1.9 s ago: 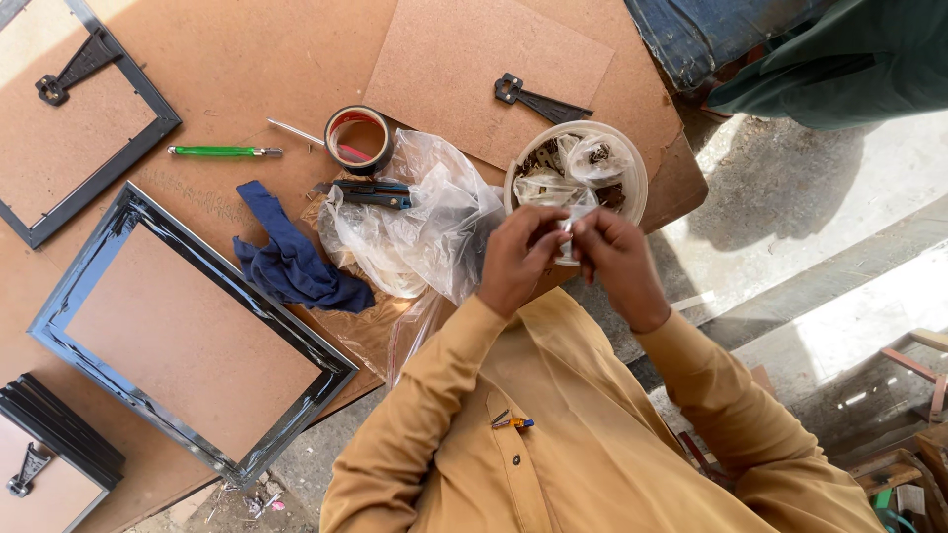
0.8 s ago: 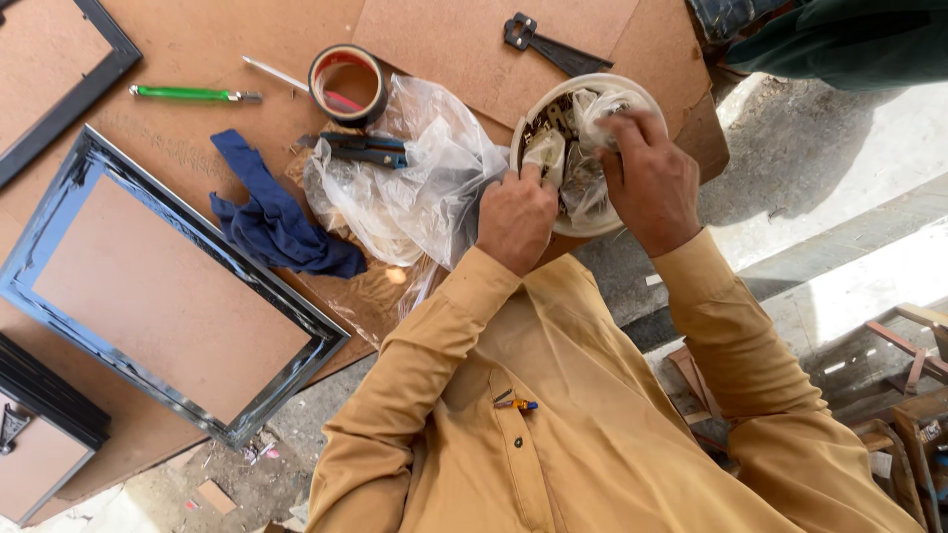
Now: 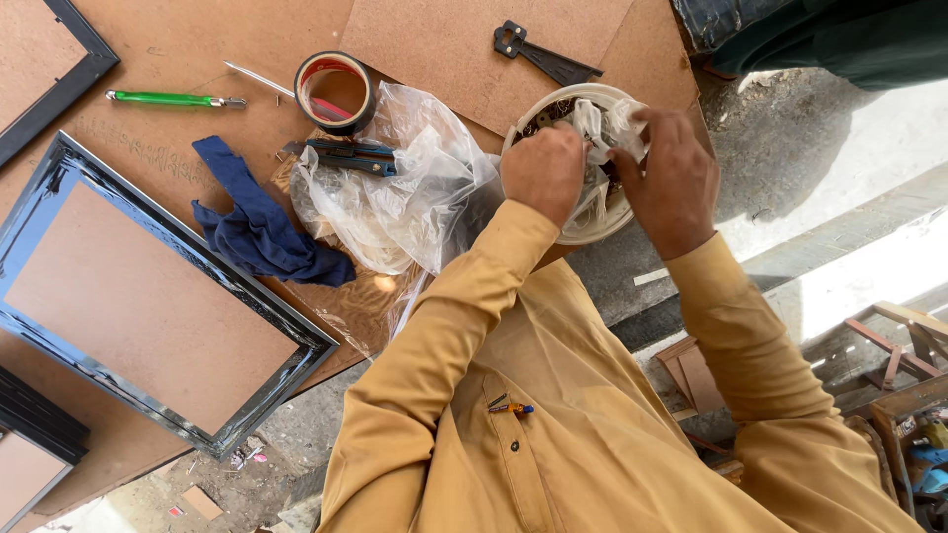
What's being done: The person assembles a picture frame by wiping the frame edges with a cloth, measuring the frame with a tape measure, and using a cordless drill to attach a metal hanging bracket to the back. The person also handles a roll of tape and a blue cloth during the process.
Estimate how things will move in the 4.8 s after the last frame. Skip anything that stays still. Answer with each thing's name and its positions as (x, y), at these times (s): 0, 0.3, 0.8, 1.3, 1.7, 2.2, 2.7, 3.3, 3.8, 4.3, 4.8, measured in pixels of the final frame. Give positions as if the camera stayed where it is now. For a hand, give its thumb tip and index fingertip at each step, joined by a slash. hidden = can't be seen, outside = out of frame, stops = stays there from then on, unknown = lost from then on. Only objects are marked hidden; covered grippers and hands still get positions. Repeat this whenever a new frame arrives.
small metal hanging bracket: hidden hidden hidden hidden hidden (595, 144) (542, 184) (478, 233) (421, 307) (392, 494) (403, 517)
small clear plastic bag of hardware: (607, 133) (594, 126) (586, 135) (579, 131) (592, 134) (590, 147) (601, 146) (582, 192) stops
left hand: (590, 137)/(566, 147) (577, 139)/(560, 147) (573, 146)/(564, 154) (566, 156)/(565, 156) (581, 146)/(575, 145) (595, 143)/(594, 128) (595, 149)/(588, 135) (488, 237)/(493, 217) (419, 318)/(438, 304) (387, 511)/(384, 504) outside/(393, 530)
right hand: (618, 150)/(644, 122) (603, 141)/(589, 129) (593, 130)/(595, 128) (597, 134)/(602, 129) (608, 132)/(604, 126) (615, 143)/(603, 145) (634, 110)/(635, 122) (491, 9)/(486, 15) (488, 326)/(486, 317) (407, 495)/(406, 495) (408, 523)/(411, 519)

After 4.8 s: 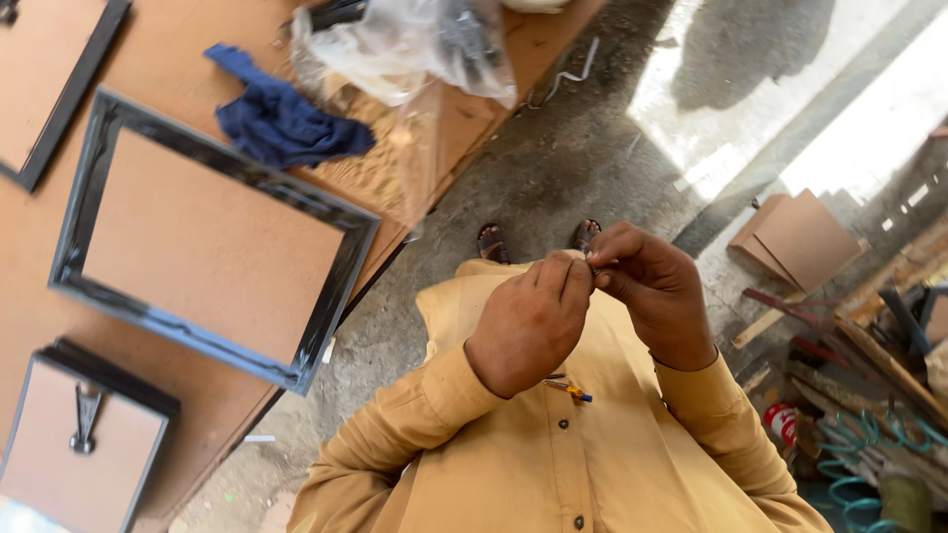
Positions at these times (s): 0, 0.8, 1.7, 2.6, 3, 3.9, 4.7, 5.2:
blue cordless drill: hidden hidden outside (727, 205) (700, 280) (493, 291) (440, 65) (355, 116)
small metal hanging bracket: (588, 262) (736, 245) (836, 95) hidden hidden hidden (403, 100) hidden
left hand: (581, 291)/(583, 268) (737, 242)/(735, 243) (834, 93)/(841, 95) (692, 176)/(702, 177) (655, 251)/(661, 249) (423, 251)/(455, 234) (397, 104)/(396, 112) (398, 140)/(387, 113)
right hand: (593, 281)/(598, 267) (934, 126)/(946, 112) outside outside outside (553, 329)/(519, 268) (489, 134)/(489, 70) (416, 192)/(402, 132)

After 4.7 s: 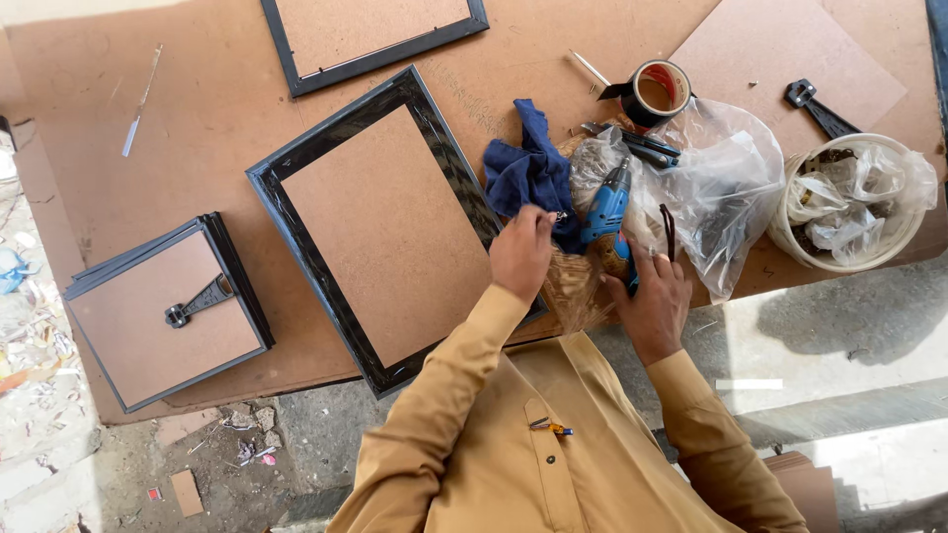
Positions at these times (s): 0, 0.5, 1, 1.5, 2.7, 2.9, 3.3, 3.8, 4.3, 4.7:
blue cordless drill: (607, 215) (538, 211) (584, 176) (561, 195) (561, 195) (561, 195) (605, 213) (470, 429) (469, 426) (468, 421)
light blue tape measure: hidden hidden hidden (470, 339) (425, 358) (432, 366) (434, 366) (446, 368) (448, 368) (453, 359)
left hand: (554, 217)/(544, 220) (551, 243)/(546, 219) (562, 281)/(563, 264) (492, 332)/(444, 280) (420, 359)/(419, 356) (426, 365)/(427, 362) (429, 365)/(433, 361) (439, 369)/(444, 366) (441, 369)/(441, 368) (446, 360)/(445, 363)
right hand: (607, 277)/(635, 238) (540, 285)/(562, 241) (584, 224)/(620, 197) (470, 333)/(468, 278) (597, 238)/(619, 229) (623, 207)/(652, 156) (659, 192)/(678, 164) (577, 396)/(586, 350) (561, 403)/(566, 358) (562, 396)/(572, 352)

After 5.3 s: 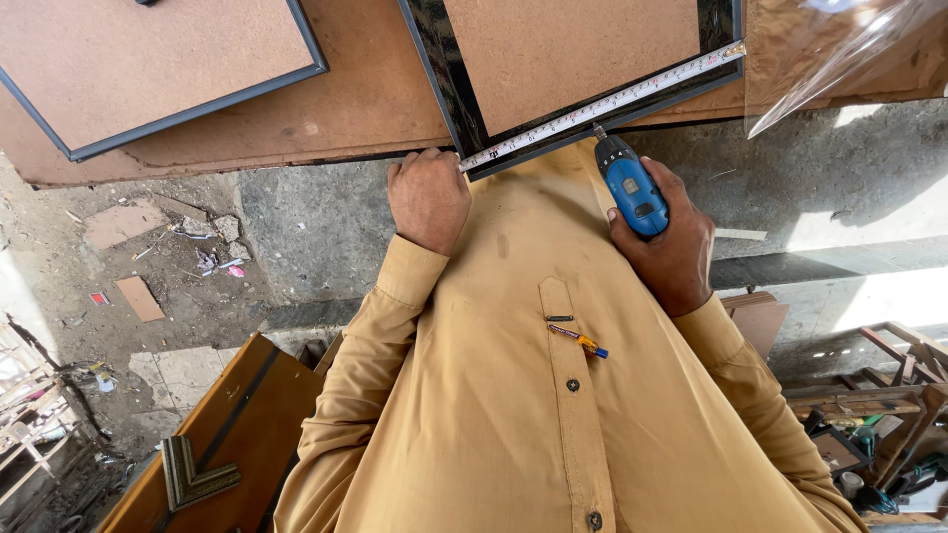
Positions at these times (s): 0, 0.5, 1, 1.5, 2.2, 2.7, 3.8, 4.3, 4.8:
blue cordless drill: (631, 188) (632, 185) (638, 187) (639, 189) (640, 191) (649, 173) (659, 161) (673, 180) outside
light blue tape measure: (462, 167) (462, 165) (461, 166) (461, 166) (463, 167) (464, 165) (454, 130) (403, 52) outside
left hand: (455, 169)/(452, 173) (454, 170)/(452, 168) (453, 171)/(453, 170) (452, 171)/(453, 167) (452, 171)/(454, 165) (454, 169)/(455, 167) (451, 130)/(451, 130) (433, 39)/outside outside
right hand: (613, 216)/(648, 160) (615, 215)/(652, 160) (617, 214)/(657, 161) (617, 217)/(657, 163) (620, 222)/(654, 165) (668, 195)/(633, 161) (646, 184)/(671, 129) (648, 203)/(691, 155) (554, 53)/outside

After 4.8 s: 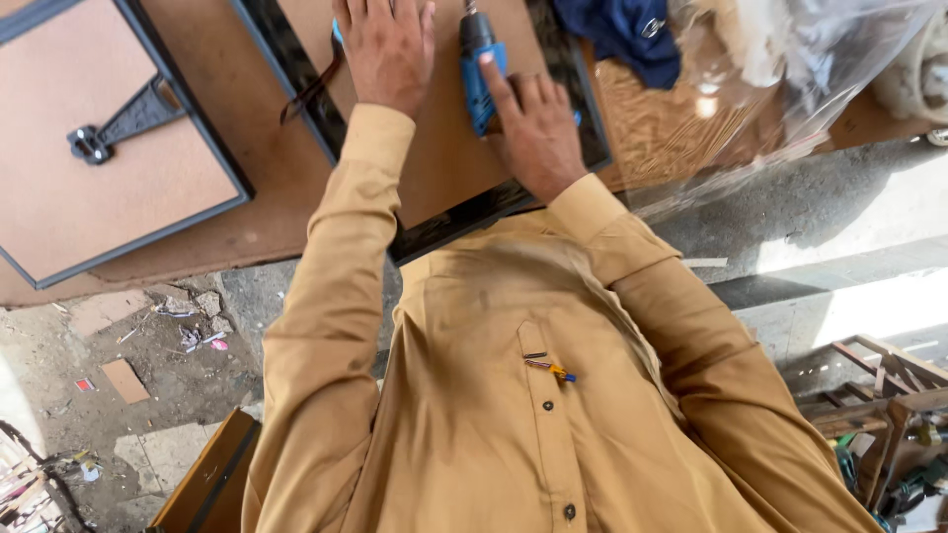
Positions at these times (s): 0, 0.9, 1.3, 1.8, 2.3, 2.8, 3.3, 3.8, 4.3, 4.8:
blue cordless drill: (483, 77) (479, 85) (479, 85) (504, 94) (539, 292) (544, 300) (566, 260) (554, 250) (548, 229) (532, 213)
light blue tape measure: (339, 33) (369, 38) (369, 38) (369, 38) hidden hidden hidden hidden hidden hidden
small metal hanging bracket: hidden hidden (580, 164) (454, 226) (458, 236) (468, 237) (521, 213) (513, 206) (513, 203) (521, 195)
dark blue cloth: (622, 33) outside (622, 10) stops
left hand: (435, 6)/outside (630, 49)/(634, 40) (574, 168)/(569, 168) (454, 236)/(454, 233) (455, 244)/(455, 241) (466, 246)/(464, 245) (521, 218)/(522, 216) (514, 212)/(515, 208) (514, 209)/(515, 207) (524, 198)/(513, 220)
right hand: (492, 144)/(495, 64) (649, 44)/(650, 33) (587, 154)/(589, 154) (521, 166)/(520, 72) (549, 323)/(538, 251) (556, 327)/(546, 261) (574, 289)/(574, 230) (570, 280)/(559, 220) (573, 259)/(553, 200) (561, 237)/(545, 184)

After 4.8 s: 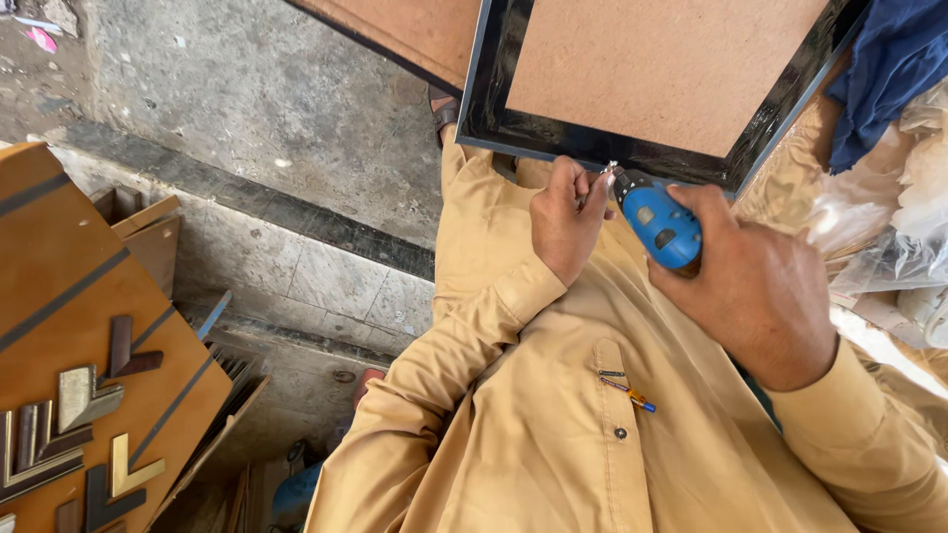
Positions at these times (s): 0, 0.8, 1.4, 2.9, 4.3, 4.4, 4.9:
blue cordless drill: (658, 222) (674, 207) (665, 213) (661, 208) (658, 211) (657, 217) (677, 211)
small metal hanging bracket: (610, 170) (615, 168) (621, 167) (627, 155) (637, 147) (640, 146) hidden
left hand: (610, 175)/(582, 189) (613, 167)/(591, 182) (621, 166)/(595, 183) (627, 164)/(608, 170) (640, 158)/(616, 165) (639, 156)/(618, 165) (630, 153)/(618, 154)
right hand: (655, 261)/(682, 196) (654, 250)/(726, 161) (661, 248)/(675, 174) (663, 247)/(670, 170) (674, 248)/(666, 176) (674, 240)/(653, 183) (720, 207)/(658, 186)

